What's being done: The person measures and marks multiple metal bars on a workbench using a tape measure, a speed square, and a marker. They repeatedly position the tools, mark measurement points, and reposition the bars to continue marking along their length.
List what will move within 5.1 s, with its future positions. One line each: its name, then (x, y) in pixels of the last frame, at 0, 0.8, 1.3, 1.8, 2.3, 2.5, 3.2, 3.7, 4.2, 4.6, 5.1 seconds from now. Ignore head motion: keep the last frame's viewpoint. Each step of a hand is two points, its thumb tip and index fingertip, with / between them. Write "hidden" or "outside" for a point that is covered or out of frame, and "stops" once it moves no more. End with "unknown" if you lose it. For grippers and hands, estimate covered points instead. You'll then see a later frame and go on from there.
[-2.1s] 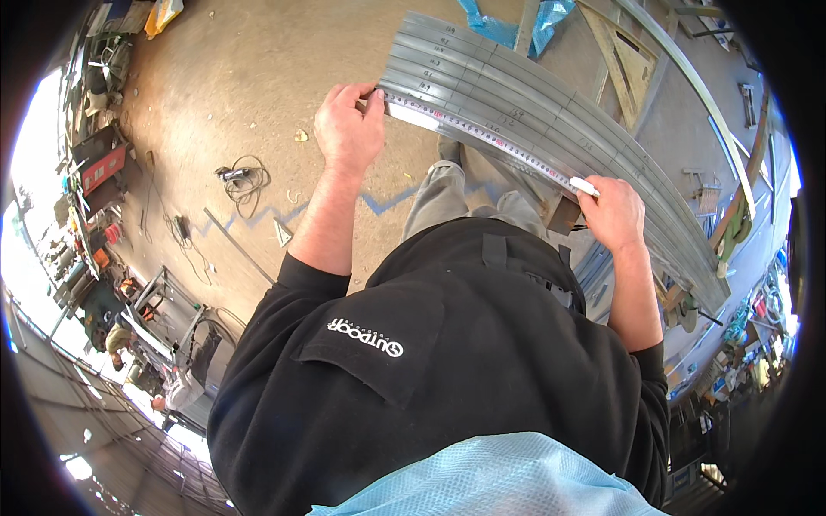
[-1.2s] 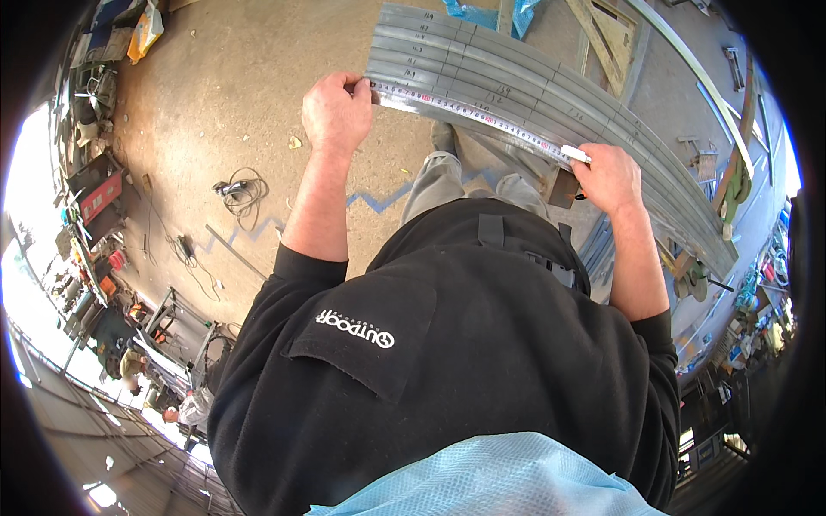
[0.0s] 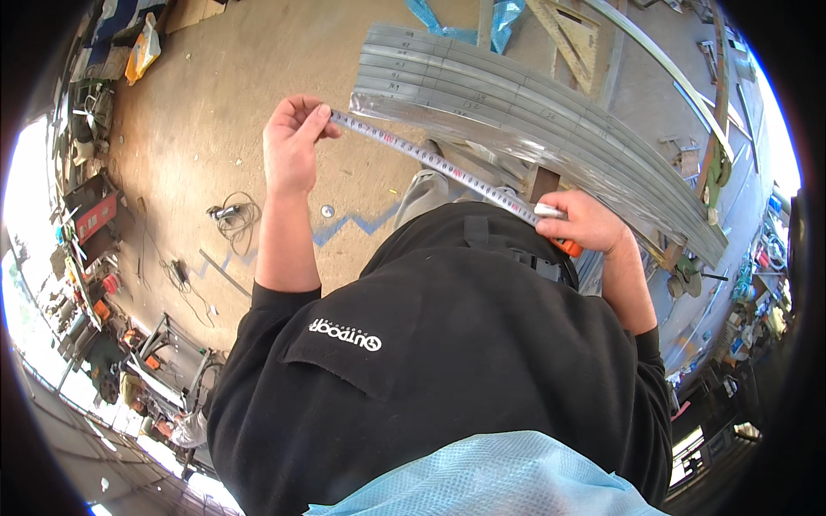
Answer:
orange tape measure: (452, 172) (690, 242) (697, 227) (699, 238) stops
metal speed square: (572, 41) (572, 41) (572, 41) (518, 19) (618, 60) (659, 204) (661, 240) stops
white marker pen: (550, 212) (694, 228) (692, 215) (674, 282) (660, 285) (659, 271) (652, 263) (654, 245) (675, 258) (669, 255) (666, 247)
left hand: (324, 106)/(323, 102) (485, 174)/(478, 166) (544, 113)/(526, 104) outside (587, 9)/(579, 2) (640, 147)/(639, 144) (643, 201)/(644, 199) stops
right hand: (537, 223)/(542, 222) (685, 216)/(689, 228) (689, 210)/(697, 219) (673, 273)/(678, 276) (659, 275)/(657, 277) (659, 262)/(655, 264) (651, 256)/(645, 257) (653, 241)/(648, 239) (682, 249)/(668, 245) (668, 246)/(670, 245) (664, 244)/(669, 239)

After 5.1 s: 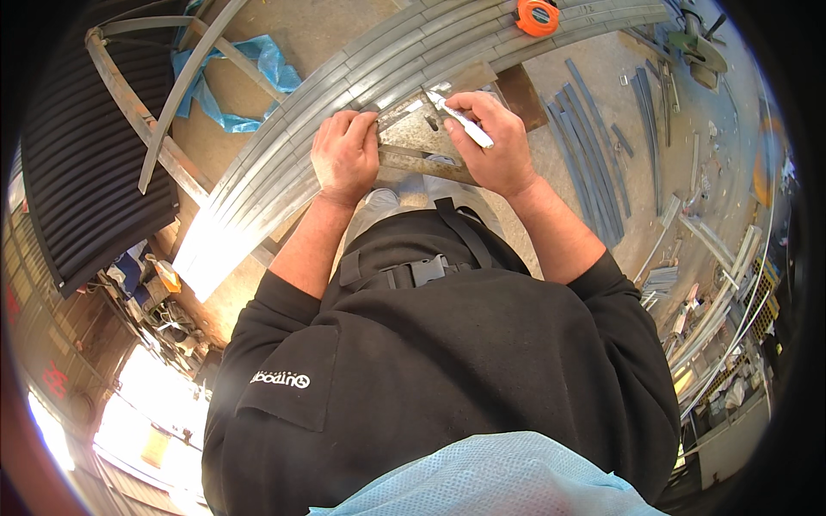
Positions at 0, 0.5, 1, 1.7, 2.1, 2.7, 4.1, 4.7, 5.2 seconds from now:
metal speed square: (418, 137) (415, 137) (415, 137) (419, 138) (418, 140) (404, 150) hidden (358, 178) (356, 178)
white marker pen: (461, 120) (456, 121) (451, 126) (460, 120) (452, 122) (490, 137) (448, 150) (400, 161) (392, 161)
right hand: (450, 122)/(451, 105) (445, 123)/(444, 106) (440, 128)/(437, 113) (451, 125)/(451, 107) (444, 126)/(441, 106) (478, 135)/(478, 124) (437, 154)/(434, 140) (392, 165)/(384, 149) (387, 167)/(376, 149)

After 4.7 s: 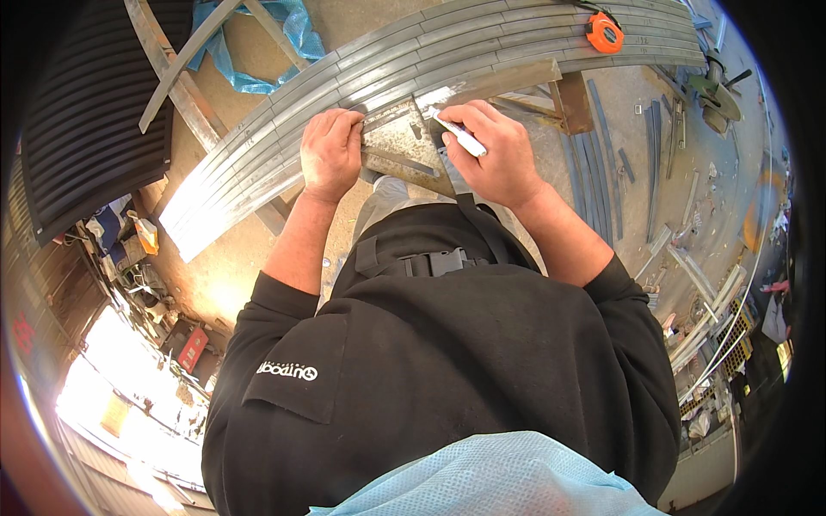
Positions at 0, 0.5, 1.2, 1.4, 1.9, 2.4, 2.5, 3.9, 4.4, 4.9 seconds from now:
metal speed square: (405, 143) (405, 142) (405, 142) (405, 142) (405, 142) (396, 147) (374, 157) (349, 172) stops
white marker pen: (458, 133) (449, 132) (443, 132) (441, 133) (437, 134) (483, 138) (486, 138) (437, 148) (404, 157) (395, 155)
left hand: (358, 125)/(359, 118) (360, 124)/(361, 118) (361, 125)/(363, 117) (362, 125)/(363, 118) (363, 124)/(363, 118) (348, 128)/(350, 122) (325, 137)/(327, 131) (305, 155)/(306, 150) stops
right hand: (448, 136)/(444, 118) (442, 137)/(436, 116) (437, 138)/(431, 117) (435, 140)/(429, 118) (429, 139)/(427, 124) (461, 134)/(468, 134) (464, 134)/(471, 134) (418, 147)/(423, 144) (385, 159)/(390, 156) (377, 158)/(379, 151)

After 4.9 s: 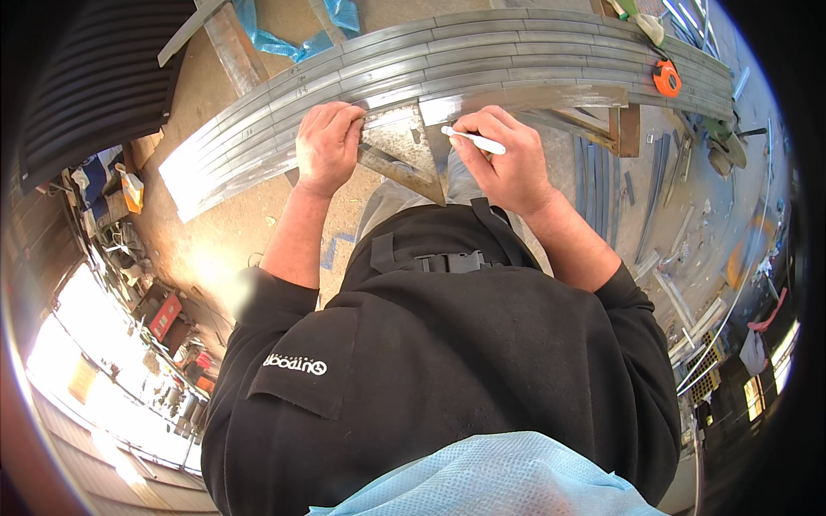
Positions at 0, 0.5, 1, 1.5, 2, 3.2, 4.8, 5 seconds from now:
metal speed square: (404, 147) (406, 147) (407, 147) (407, 147) (407, 147) (319, 157) (344, 153) (342, 155)
white marker pen: (476, 139) (456, 137) (455, 139) (452, 139) (449, 140) (502, 137) (385, 158) (382, 161)
left hand: (359, 120)/(361, 115) (361, 121)/(363, 114) (362, 121)/(364, 114) (362, 121)/(364, 115) (362, 121)/(364, 114) (268, 147)/(270, 139) (305, 130)/(308, 126) (304, 130)/(307, 125)
right hand: (456, 138)/(461, 132) (446, 141)/(444, 123) (445, 141)/(441, 120) unknown

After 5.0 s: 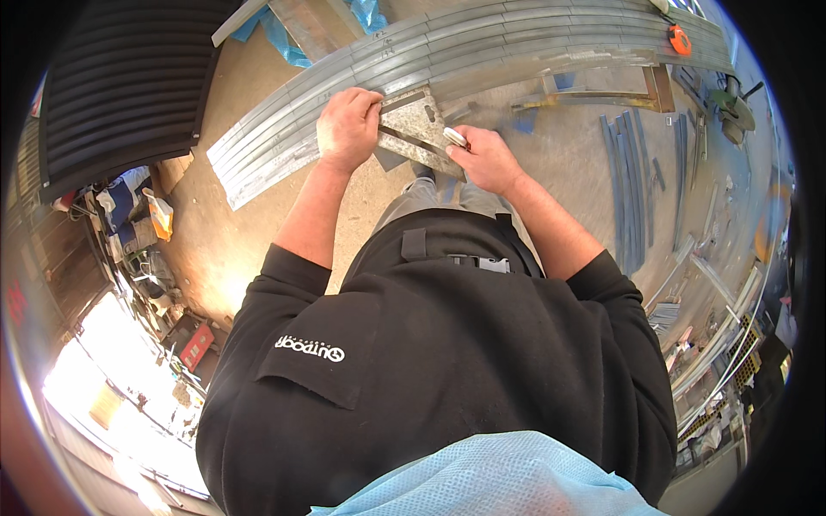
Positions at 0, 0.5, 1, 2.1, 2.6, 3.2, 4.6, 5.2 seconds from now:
metal speed square: (416, 130) (415, 130) (415, 131) (417, 131) (417, 129) (418, 129) (362, 154) (362, 154)
white marker pen: (454, 137) (452, 139) (452, 142) (477, 110) (459, 113) (477, 127) (489, 151) (484, 148)
left hand: (376, 104)/(378, 100) (376, 107)/(378, 102) (377, 108)/(378, 103) (375, 109)/(378, 103) (375, 110)/(378, 104) (377, 109)/(380, 103) (320, 135)/(323, 130) (319, 135)/(323, 130)
right hand: (448, 148)/(448, 142) (448, 150)/(449, 148) (448, 154)/(451, 149) (466, 107)/(465, 94) (451, 116)/(448, 100) (455, 125)/(465, 126) (471, 145)/(479, 149) (467, 141)/(475, 145)

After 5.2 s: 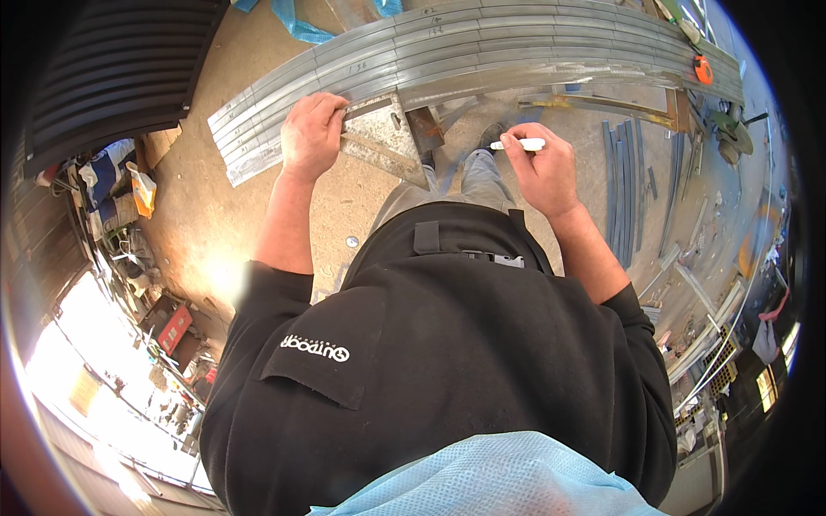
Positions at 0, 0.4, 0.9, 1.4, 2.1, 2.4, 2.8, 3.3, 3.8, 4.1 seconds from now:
metal speed square: (383, 135) (384, 137) (386, 138) (387, 138) (387, 137) (387, 138) (387, 138) (386, 138) (384, 131) (336, 151)
white marker pen: (520, 144) (514, 140) (499, 133) (440, 120) (430, 119) (430, 120) (423, 123) (422, 129) (487, 141) (512, 151)
left hand: (339, 110)/(344, 105) (339, 111)/(344, 106) (342, 111)/(346, 105) (342, 110)/(347, 105) (341, 110)/(346, 106) (341, 111)/(346, 105) (341, 111)/(346, 105) (343, 110)/(347, 105) (338, 107)/(341, 102) (287, 142)/(290, 133)
right hand: (505, 136)/(510, 140) (497, 132)/(503, 134) (478, 129)/(485, 129) (435, 129)/(428, 108) (428, 127)/(419, 107) (427, 130)/(420, 108) (422, 134)/(412, 112) (410, 136)/(415, 122) (468, 140)/(479, 145) (503, 152)/(499, 153)

